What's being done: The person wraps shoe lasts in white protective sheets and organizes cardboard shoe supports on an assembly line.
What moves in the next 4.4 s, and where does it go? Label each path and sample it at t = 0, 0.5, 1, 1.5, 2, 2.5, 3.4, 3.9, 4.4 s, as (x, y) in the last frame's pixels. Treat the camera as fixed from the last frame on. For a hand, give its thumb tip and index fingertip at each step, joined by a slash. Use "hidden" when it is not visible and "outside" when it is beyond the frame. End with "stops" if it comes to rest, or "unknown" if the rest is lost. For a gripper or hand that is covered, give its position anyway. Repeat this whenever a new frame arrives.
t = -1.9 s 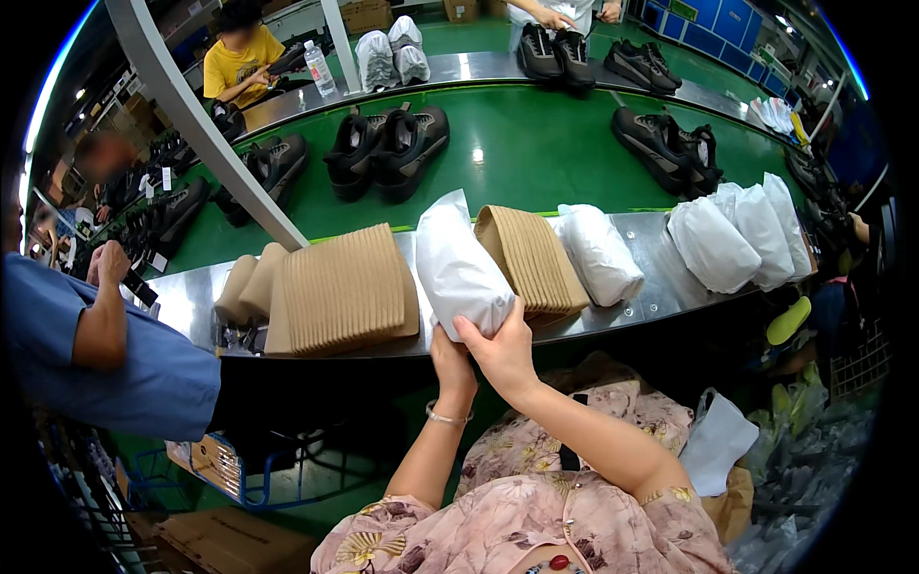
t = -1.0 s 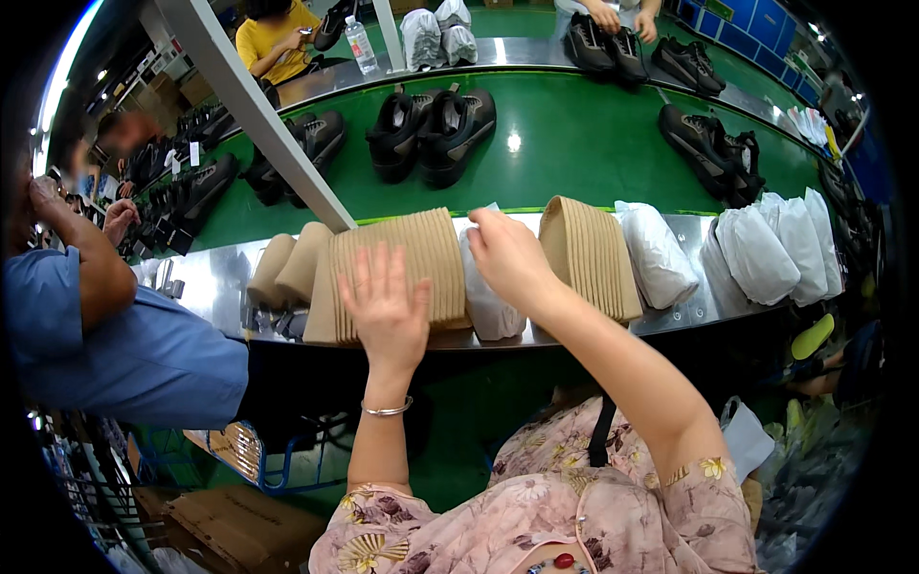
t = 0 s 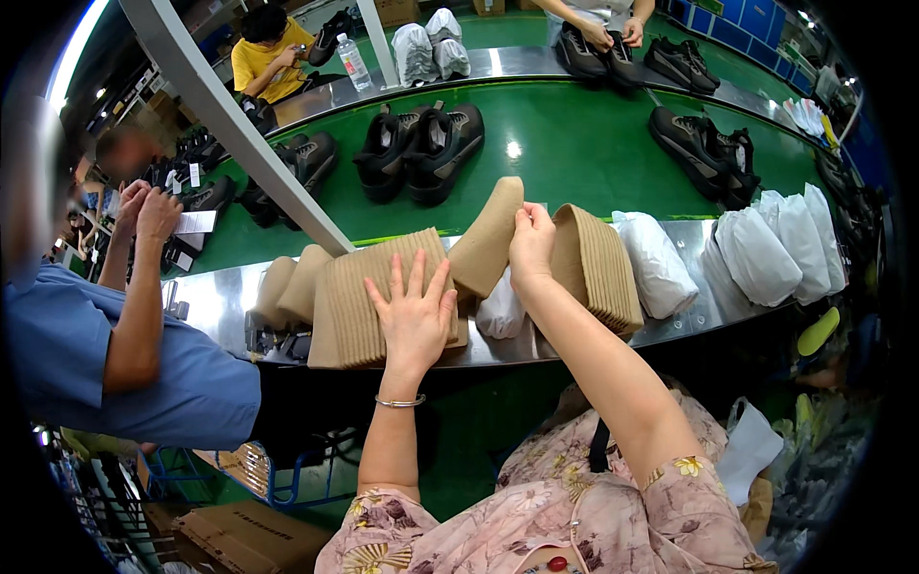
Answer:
brown cardboard shoe support: (487, 241) (498, 222) (499, 298) (661, 353) (731, 414) (720, 401) (744, 388) (756, 387) (749, 369)
white wrapping sheet: (748, 448) (748, 448) (748, 448) (748, 448) (748, 448) (739, 455) (775, 420) (774, 437) (738, 434)
left hand: (451, 294)/(444, 264) (448, 297)/(442, 268) (454, 296)/(461, 276) (628, 349)/(638, 337) (728, 394)/(724, 400) (720, 380)/(716, 384) (738, 390)/(735, 392) (741, 405)/(744, 398) (734, 392)/(737, 389)
right hand: (517, 209)/(510, 208) (545, 200)/(531, 195) (541, 244)/(524, 240) (698, 317)/(685, 309) (740, 440)/(735, 438) (730, 425)/(739, 430) (741, 449)/(748, 435) (753, 418)/(765, 409) (740, 416)/(759, 400)

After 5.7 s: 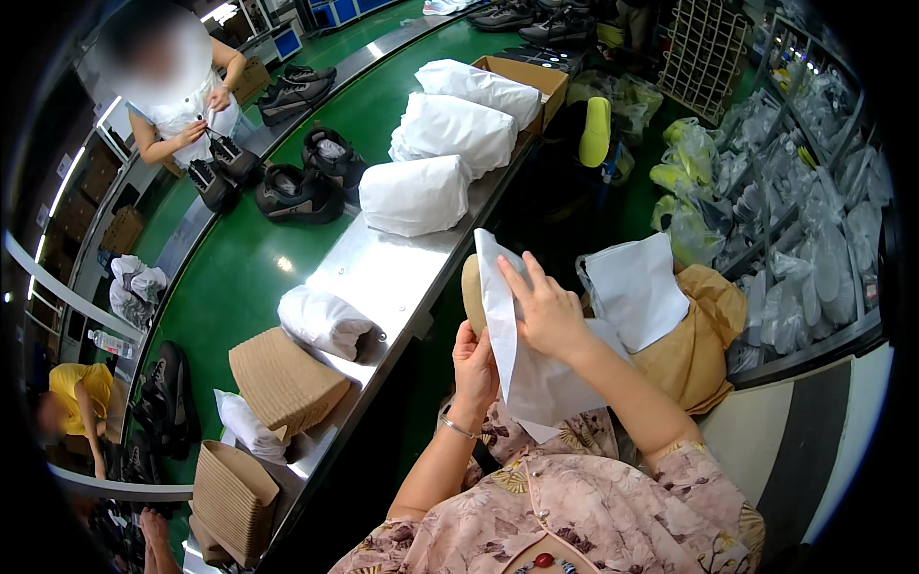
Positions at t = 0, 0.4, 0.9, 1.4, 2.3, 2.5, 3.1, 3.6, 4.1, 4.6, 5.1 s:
white wrapping sheet: (534, 344) (525, 342) (535, 356) (529, 331) (487, 294) (495, 317) (498, 312) (474, 284) (455, 277) (446, 278) (412, 287)
left hand: (495, 330)/(492, 318) (493, 330)/(497, 317) (486, 330)/(491, 315) (499, 296)/(486, 264) (471, 309)/(481, 285) (461, 312)/(482, 298) (457, 300)/(495, 285) (438, 283)/(471, 268) (418, 285)/(481, 262) (409, 290)/(472, 266) (408, 320)/(435, 275)
right hand: (505, 320)/(503, 260) (491, 326)/(507, 246) (500, 339)/(503, 260) (520, 325)/(525, 251) (486, 324)/(511, 253) (529, 293)/(508, 283) (514, 280)/(513, 277) (519, 337)/(526, 281) (514, 315)/(509, 307) (516, 305)/(504, 279) (524, 304)/(478, 287)

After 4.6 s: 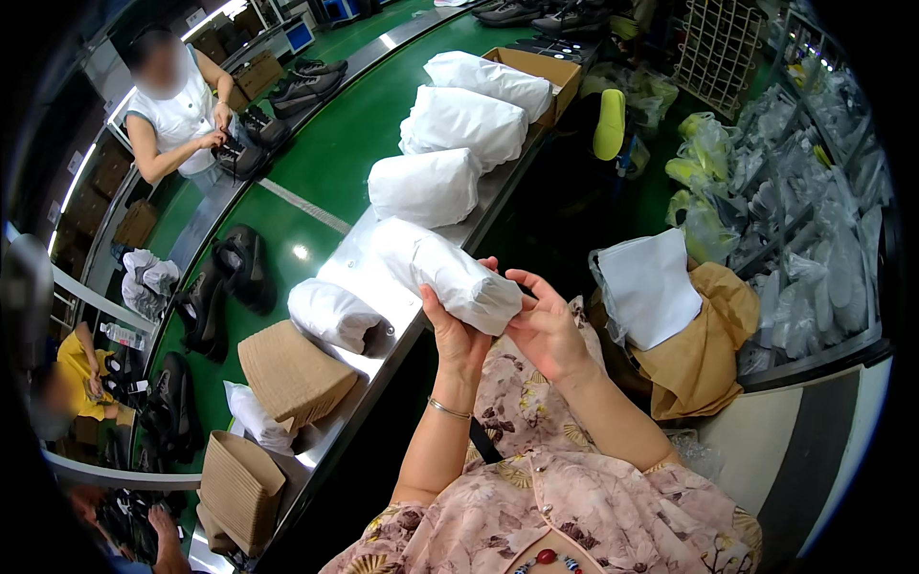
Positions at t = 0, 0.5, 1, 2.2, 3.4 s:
white wrapping sheet: (449, 276) (422, 281) (255, 416) (269, 422) (216, 423)
left hand: (412, 288)/(477, 263) (409, 318)/(439, 272) (233, 461)/(234, 424) (237, 397)/(225, 395) (260, 468)/(240, 453)
right hand: (519, 304)/(508, 276) (526, 303)/(481, 285) (308, 467)/(292, 405) (259, 386)/(244, 365) (258, 459)/(260, 456)

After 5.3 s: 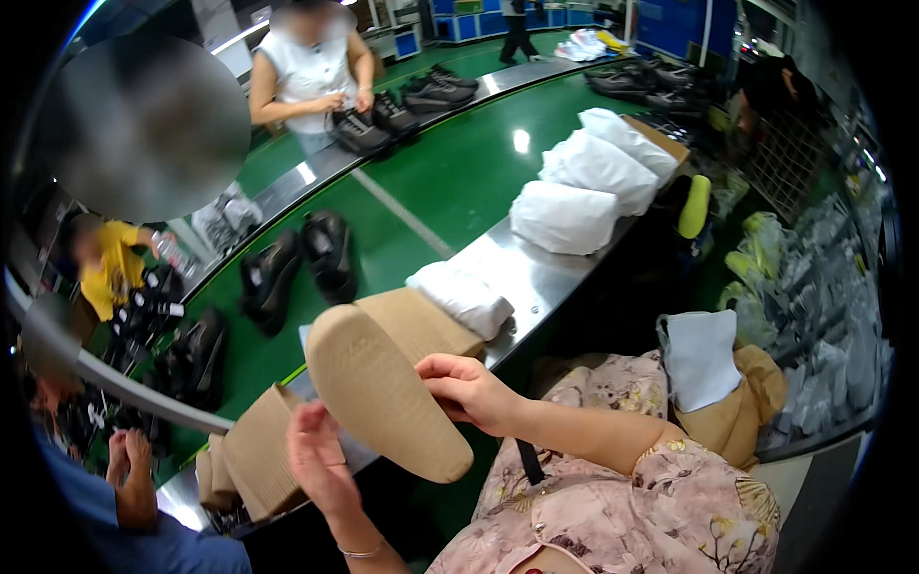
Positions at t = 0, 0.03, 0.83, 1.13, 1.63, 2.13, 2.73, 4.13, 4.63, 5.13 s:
brown cardboard shoe support: (385, 392) (404, 388) (614, 337) (615, 335) (633, 330) (651, 310) (634, 297) (601, 299) (614, 316) (630, 369)
white wrapping sheet: (702, 359) (702, 359) (702, 359) (703, 363) (706, 363) (712, 328) (685, 347) (644, 353) (645, 392) (642, 439)
left hand: (301, 434)/(308, 406) (327, 425)/(338, 399) (588, 327)/(604, 326) (593, 321)/(606, 322) (614, 315)/(623, 319) (640, 319)/(641, 329) (623, 341)/(625, 338) (603, 339)/(606, 332) (608, 352)/(614, 343) (612, 398)/(613, 394)
right hand: (423, 384)/(409, 384) (444, 377)/(429, 376) (689, 360)/(694, 356) (674, 346)/(689, 342) (683, 355)/(686, 349) (669, 372)/(664, 354) (622, 398)/(617, 385) (635, 389)/(640, 392) (636, 369)/(646, 337) (640, 420)/(653, 378)

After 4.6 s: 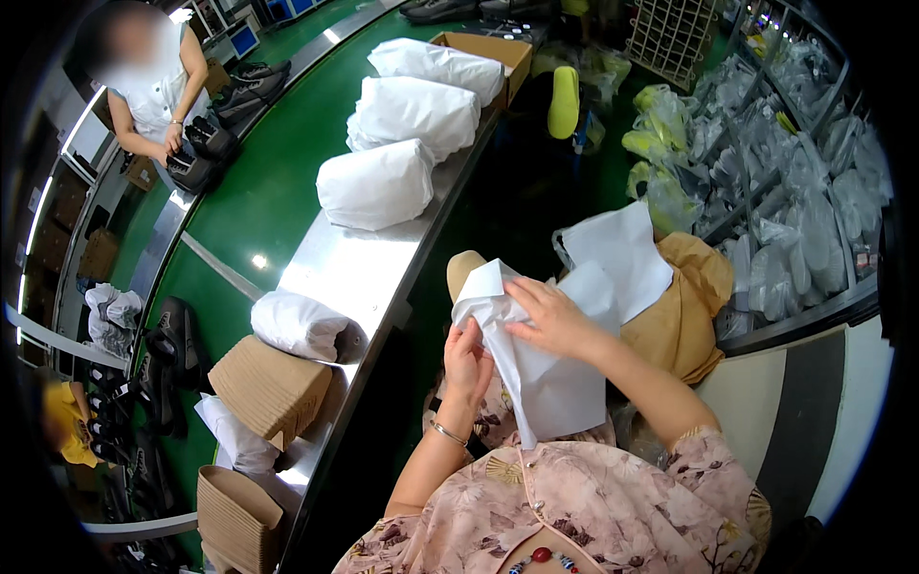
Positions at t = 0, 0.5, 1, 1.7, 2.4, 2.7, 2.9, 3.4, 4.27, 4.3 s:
brown cardboard shoe support: (465, 274) (520, 313) (534, 299) hidden hidden hidden hidden hidden hidden hidden
white wrapping sheet: (531, 352) (562, 388) (547, 376) (545, 371) (553, 360) (557, 359) (556, 344) (507, 245) (491, 296) (491, 297)
left hand: (473, 318)/(479, 303) (513, 352)/(516, 343) (524, 312)/(522, 295) (503, 291)/(513, 302) (499, 271)/(504, 285) (491, 260)/(501, 269) (484, 251)/(481, 250) (495, 277)/(501, 257) (448, 312)/(514, 265) (455, 310)/(513, 263)
right hand: (512, 327)/(511, 285) (549, 371)/(551, 313) (557, 375)/(560, 313) (544, 320)/(539, 308) (556, 309)/(565, 281) (530, 349)/(540, 279) (538, 327)/(552, 258) (510, 285)/(548, 215) (515, 290)/(491, 295) (514, 289)/(489, 296)

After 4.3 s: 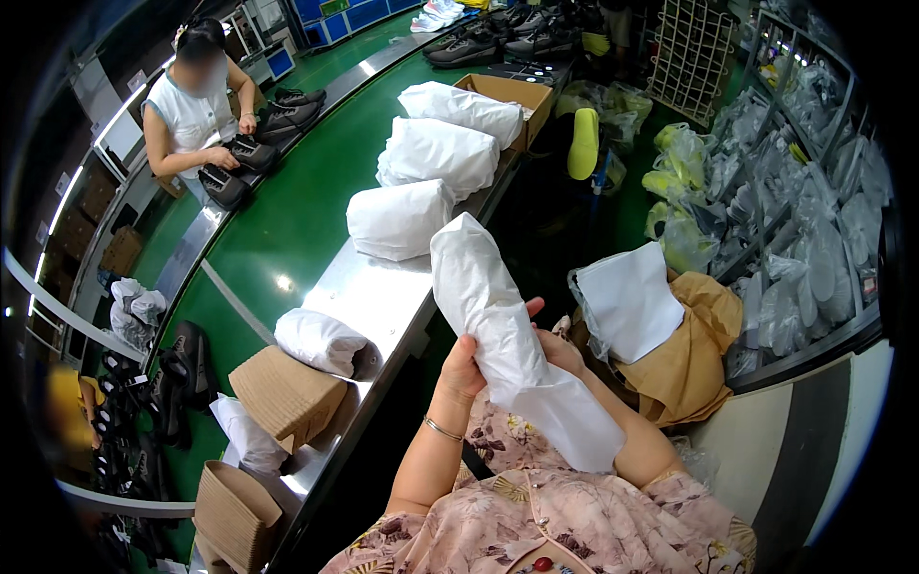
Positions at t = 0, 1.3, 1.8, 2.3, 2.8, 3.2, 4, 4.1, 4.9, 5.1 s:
white wrapping sheet: (501, 327) (454, 297) (440, 311) (324, 387) (193, 448) (242, 430) (223, 442) stops
brown cardboard shoe support: hidden hidden hidden hidden hidden hidden hidden (257, 398) (224, 420) (179, 439)
left hand: (465, 335)/(524, 298) (436, 303)/(464, 280) (455, 332)/(465, 298) (375, 403)/(367, 358) (187, 415)/(164, 412) (244, 394)/(235, 388) (217, 366)/(216, 366) (241, 378)/(247, 378) (220, 426)/(232, 425) (184, 472)/(182, 459)
right hand: (523, 322)/(500, 327) (508, 320)/(520, 298) (518, 301)/(492, 296) (435, 419)/(421, 334) (243, 465)/(234, 423) (260, 464)/(255, 425) (262, 383)/(254, 360) (265, 400)/(251, 371) (268, 408)/(258, 381) (264, 394)/(261, 365)

